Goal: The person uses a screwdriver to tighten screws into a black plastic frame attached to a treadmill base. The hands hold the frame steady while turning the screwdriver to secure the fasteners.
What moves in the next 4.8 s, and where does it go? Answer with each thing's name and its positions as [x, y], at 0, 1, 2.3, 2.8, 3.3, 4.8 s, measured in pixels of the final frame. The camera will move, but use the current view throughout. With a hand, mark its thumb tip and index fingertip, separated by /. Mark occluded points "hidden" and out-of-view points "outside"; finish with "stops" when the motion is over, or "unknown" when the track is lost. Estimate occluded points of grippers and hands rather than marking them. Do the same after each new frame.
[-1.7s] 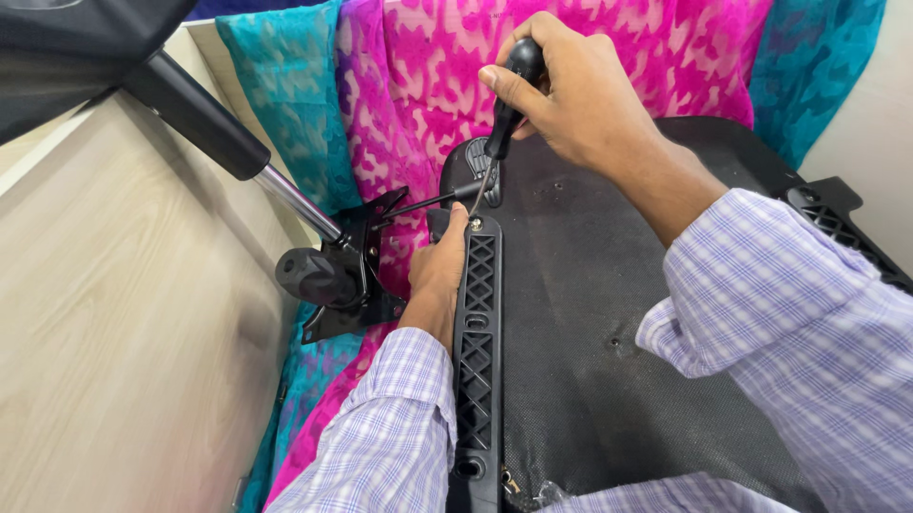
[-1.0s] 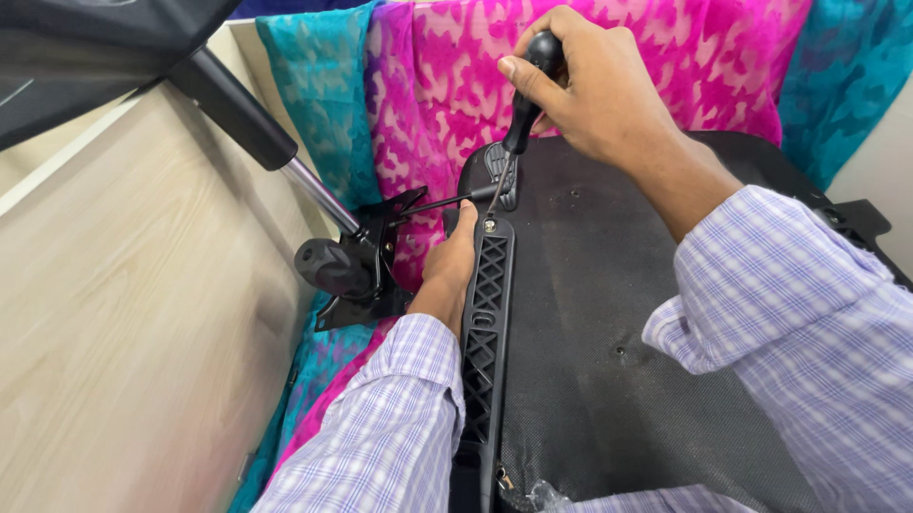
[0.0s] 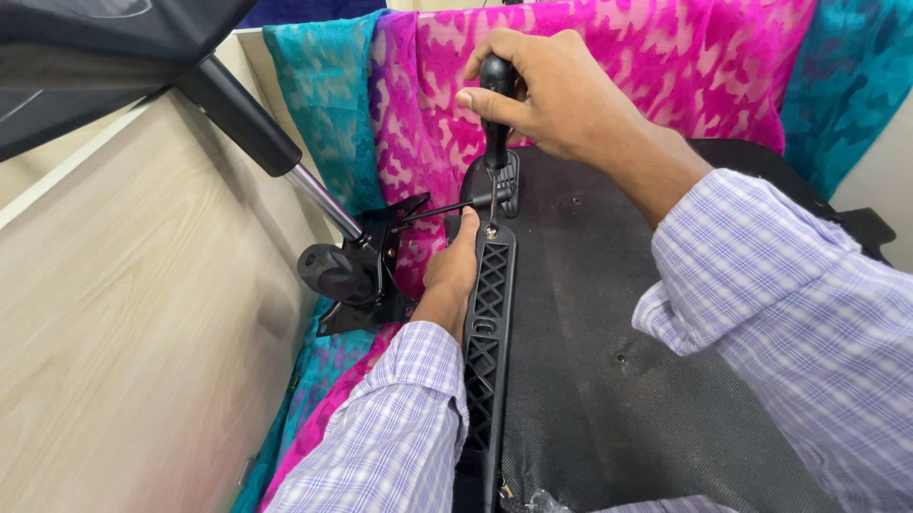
black-handled screwdriver: [496, 150] [471, 151] [490, 146] [480, 153] [495, 146] [487, 152]
right hand: [470, 96]/[481, 76] [443, 105]/[429, 101] [474, 113]/[506, 81] [482, 121]/[446, 109] [498, 104]/[494, 78] [487, 120]/[471, 110]

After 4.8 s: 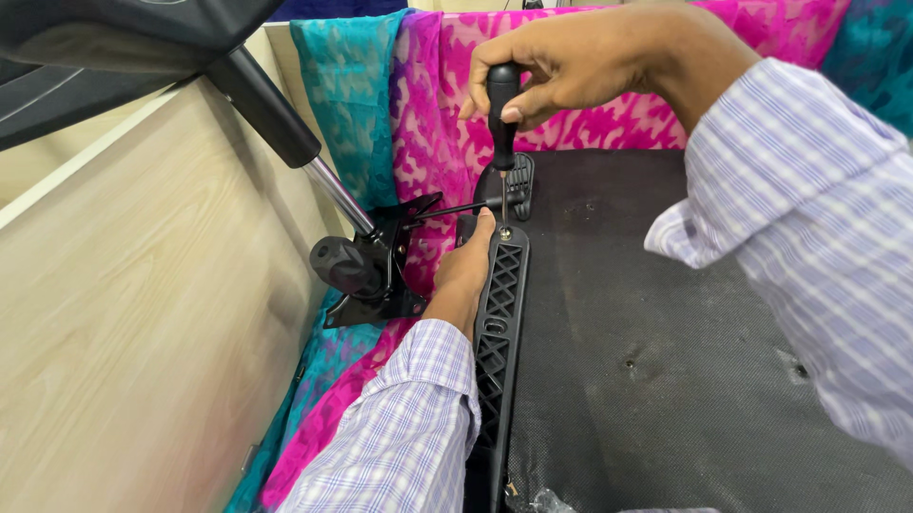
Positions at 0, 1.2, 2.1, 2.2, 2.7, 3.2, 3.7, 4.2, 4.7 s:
black-handled screwdriver: [504, 152] [508, 146] [512, 140] [520, 145] [622, 174] [606, 215] [593, 250] [587, 215] [660, 286]
left hand: [489, 212]/[465, 261] [494, 210]/[466, 262] [495, 211]/[473, 262] [493, 211]/[471, 262] [488, 215]/[461, 266] [490, 215]/[458, 264] [490, 222]/[463, 278] [473, 224]/[498, 259] [483, 248]/[517, 274]
right hand: [505, 121]/[489, 110] [503, 18]/[523, 72] [493, 25]/[515, 70] [502, 17]/[535, 64] [510, 140]/[539, 150] [505, 244]/[514, 228] [524, 230]/[534, 234] [510, 241]/[506, 235] [564, 256]/[574, 259]

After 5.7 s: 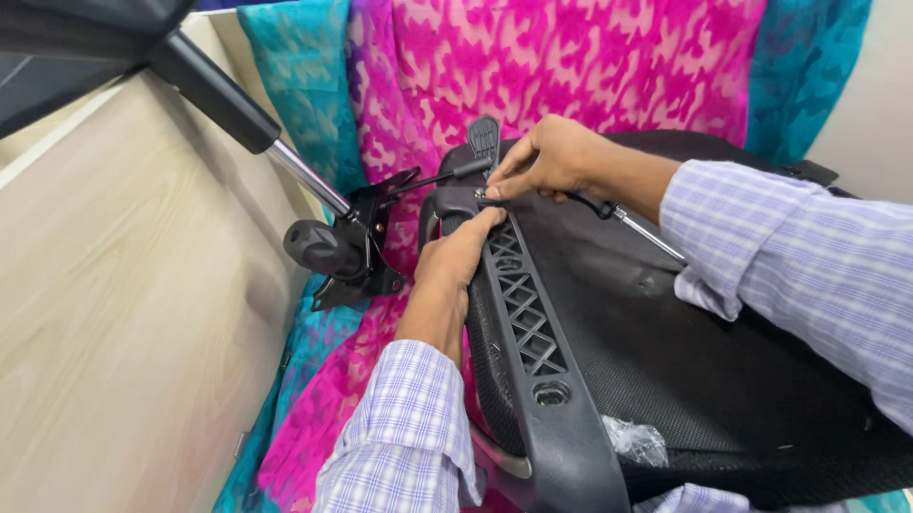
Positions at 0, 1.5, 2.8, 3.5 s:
black-handled screwdriver: [599, 207] [584, 175] [539, 103] [487, 99]
black plastic lattice armrest frame: [509, 265] [497, 257] [489, 268] [485, 271]
left hand: [501, 214]/[497, 235] [476, 173]/[487, 195] [471, 189]/[486, 209] [470, 189]/[483, 210]
right hand: [492, 196]/[491, 190] [488, 186]/[487, 171] outside/[529, 7] [471, 12]/[480, 24]

